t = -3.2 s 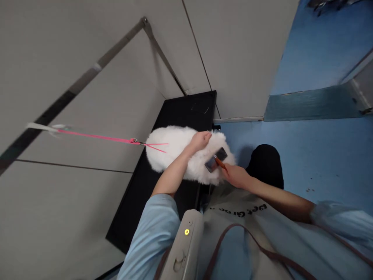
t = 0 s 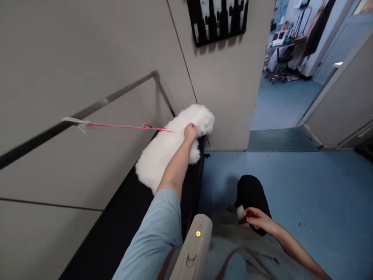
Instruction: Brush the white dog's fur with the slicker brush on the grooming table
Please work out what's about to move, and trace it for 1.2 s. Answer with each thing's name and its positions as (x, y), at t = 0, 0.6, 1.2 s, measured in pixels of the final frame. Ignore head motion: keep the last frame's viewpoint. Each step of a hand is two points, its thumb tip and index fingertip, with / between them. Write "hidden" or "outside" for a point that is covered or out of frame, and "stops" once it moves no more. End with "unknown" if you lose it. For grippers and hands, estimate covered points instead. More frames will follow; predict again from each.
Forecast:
slicker brush with orange handle: (244, 213) (242, 199) (176, 164)
fluffy white dog: (174, 146) (175, 145) (151, 207)
left hand: (194, 125)/(194, 124) (172, 135)/(172, 138) (167, 187)/(160, 197)
right hand: (245, 220)/(245, 218) (243, 196)/(243, 200) (173, 170)/(174, 167)

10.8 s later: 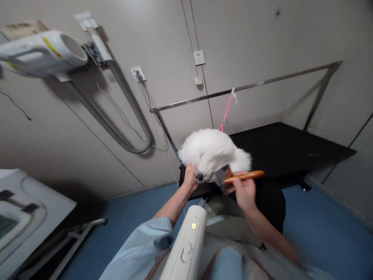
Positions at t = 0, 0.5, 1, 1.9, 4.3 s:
slicker brush with orange handle: (232, 178) (251, 191) (231, 200) (233, 199) (204, 200)
fluffy white dog: (211, 155) (198, 162) (205, 163) (216, 166) hidden
left hand: (199, 161)/(198, 161) (179, 172)/(177, 172) unknown
right hand: (237, 169)/(240, 170) (251, 188)/(251, 188) (231, 200)/(236, 201) (232, 196)/(235, 199) (206, 196)/(208, 194)

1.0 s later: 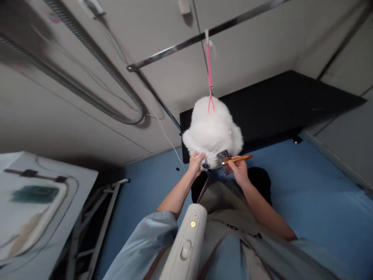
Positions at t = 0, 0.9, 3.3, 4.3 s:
slicker brush with orange handle: (230, 160) (232, 159) (206, 163) (238, 158)
fluffy white dog: (204, 129) (215, 131) hidden hidden
right hand: (230, 160)/(235, 160) (231, 157)/(233, 158) (208, 160)/(210, 158) (233, 156)/(240, 156)

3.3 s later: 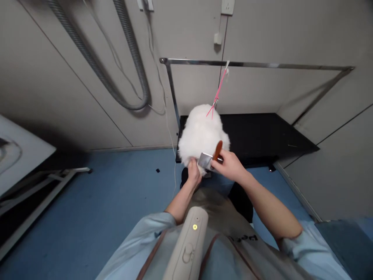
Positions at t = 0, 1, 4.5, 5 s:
slicker brush with orange handle: (212, 158) (234, 164) (210, 151) (231, 153)
right hand: (214, 155)/(216, 154) (230, 161)/(234, 163) (208, 147)/(204, 147) (223, 153)/(222, 151)

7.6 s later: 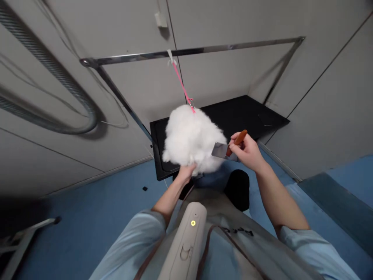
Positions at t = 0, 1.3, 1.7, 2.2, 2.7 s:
slicker brush with orange handle: (228, 149) (167, 179) (167, 153) (171, 159) (184, 175)
fluffy white dog: (192, 140) (166, 157) (165, 161) (167, 158) (161, 147)
left hand: (200, 163)/(194, 156) (166, 194)/(165, 189) (168, 193)/(168, 188) (163, 194)/(164, 187) (156, 167)/(157, 163)
right hand: (230, 143)/(232, 138) (165, 166)/(166, 162) (167, 155)/(169, 151) (175, 145)/(178, 141) (166, 156)/(173, 160)

